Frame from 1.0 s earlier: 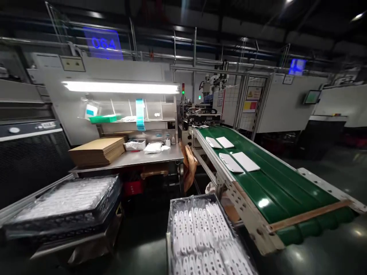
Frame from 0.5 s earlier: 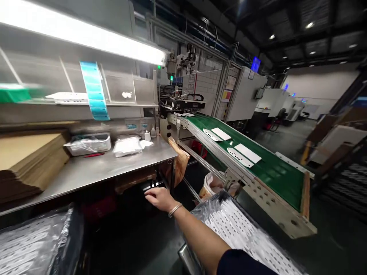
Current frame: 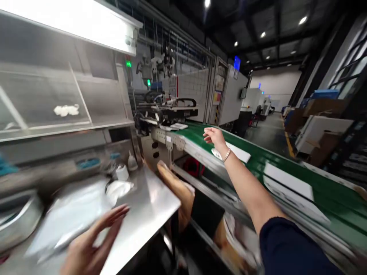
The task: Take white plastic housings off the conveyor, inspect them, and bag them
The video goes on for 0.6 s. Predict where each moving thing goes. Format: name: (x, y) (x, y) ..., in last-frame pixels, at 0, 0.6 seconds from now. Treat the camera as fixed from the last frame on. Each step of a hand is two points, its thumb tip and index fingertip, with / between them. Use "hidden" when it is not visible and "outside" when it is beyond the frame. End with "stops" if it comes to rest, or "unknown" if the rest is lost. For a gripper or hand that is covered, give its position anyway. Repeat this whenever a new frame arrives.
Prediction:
right hand: (206, 134)/(205, 134) (184, 124)/(185, 125)

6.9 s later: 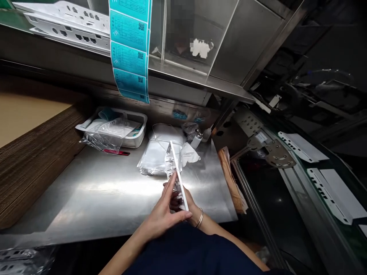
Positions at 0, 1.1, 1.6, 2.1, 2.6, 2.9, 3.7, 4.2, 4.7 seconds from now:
white plastic housing: (178, 177) (174, 177) (175, 179) (175, 178) (155, 190) (118, 191) (122, 197) (124, 188) (148, 161)
clear plastic bag: hidden hidden hidden hidden hidden hidden (164, 167) (161, 161) (171, 164)
left hand: (188, 214)/(174, 175) (160, 165)/(168, 166) (160, 169)/(167, 173) (155, 176)/(155, 169) (156, 195)/(151, 179) (94, 201)/(120, 181) (86, 204)/(131, 177) (95, 195)/(134, 174) (138, 163)/(152, 154)
right hand: (178, 177)/(167, 188) (189, 167)/(179, 170) (191, 168)/(184, 169) (174, 188)/(171, 190) (168, 178)/(165, 184) (163, 159)/(159, 152) (164, 165)/(163, 162) (168, 168)/(169, 166) (177, 167)/(174, 165)

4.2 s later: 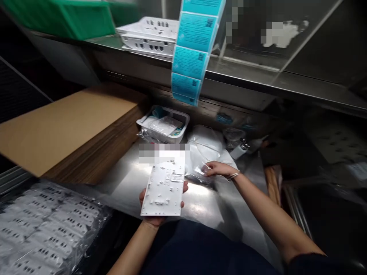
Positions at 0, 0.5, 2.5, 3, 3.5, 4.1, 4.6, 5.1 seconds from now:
white plastic housing: (165, 184) (185, 162) hidden hidden hidden (148, 177) stops
white plastic housing: hidden hidden hidden hidden hidden (224, 226) (231, 217) (225, 204)
clear plastic bag: (200, 167) (206, 172) hidden hidden hidden (144, 185) stops
left hand: (145, 186)/(175, 174) (180, 164)/(192, 157) unknown
right hand: (206, 177)/(207, 174) (217, 179)/(213, 174) unknown

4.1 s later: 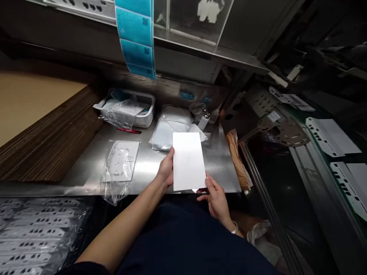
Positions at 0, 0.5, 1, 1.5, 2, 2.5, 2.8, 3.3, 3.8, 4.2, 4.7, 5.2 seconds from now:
white plastic housing: (189, 160) (193, 154) (189, 150) (188, 143) (203, 144) (207, 143) (203, 141) (202, 141) (203, 139) (200, 140) (159, 144) (165, 131)
left hand: (174, 148)/(187, 151) (178, 145)/(188, 145) (177, 141)/(186, 143) (173, 137)/(183, 137) (213, 175)/(200, 141) (199, 171)/(191, 143) (189, 139)/(194, 140) (189, 139)/(194, 141) (182, 141)/(181, 139) (201, 154)/(190, 137) (143, 142)/(154, 140) (150, 133)/(171, 130)
right hand: (207, 178)/(203, 171) (187, 180)/(185, 157) (203, 147)/(198, 147) (194, 146)/(193, 138) (201, 142)/(188, 147) (219, 151)/(213, 148) (213, 139)/(203, 142) (215, 138)/(208, 136) (203, 142)/(198, 143) (197, 141)/(194, 144) (197, 131)/(194, 127) (198, 130)/(198, 127)

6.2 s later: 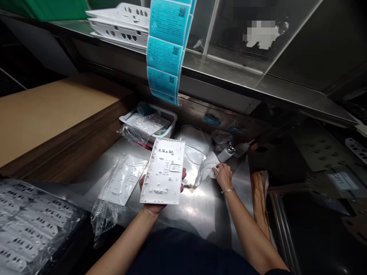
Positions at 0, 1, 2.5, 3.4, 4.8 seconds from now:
white plastic housing: (164, 171) hidden (179, 178) (137, 179) (170, 178)
clear plastic bag: hidden (181, 182) hidden (170, 173) (180, 180)
right hand: (216, 167)/(217, 167) (179, 172)/(183, 173) (184, 166)/(185, 167) (178, 175)/(178, 175) (193, 163)/(189, 158)

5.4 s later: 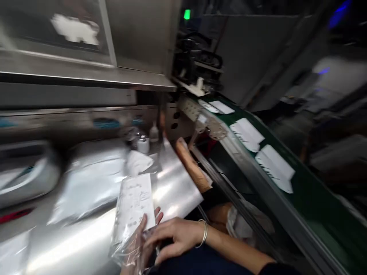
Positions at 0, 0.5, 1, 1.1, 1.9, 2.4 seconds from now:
white plastic housing: (135, 210) (156, 178) stops
white plastic housing: (273, 173) (273, 165) (202, 181) (168, 221) (66, 234) (78, 212)
clear plastic bag: (133, 222) (131, 214) stops
right hand: (158, 253)/(150, 246) (291, 175)/(293, 180) (220, 150)/(214, 144) (182, 159)/(176, 154) (128, 198)/(129, 205) (126, 190)/(118, 205)

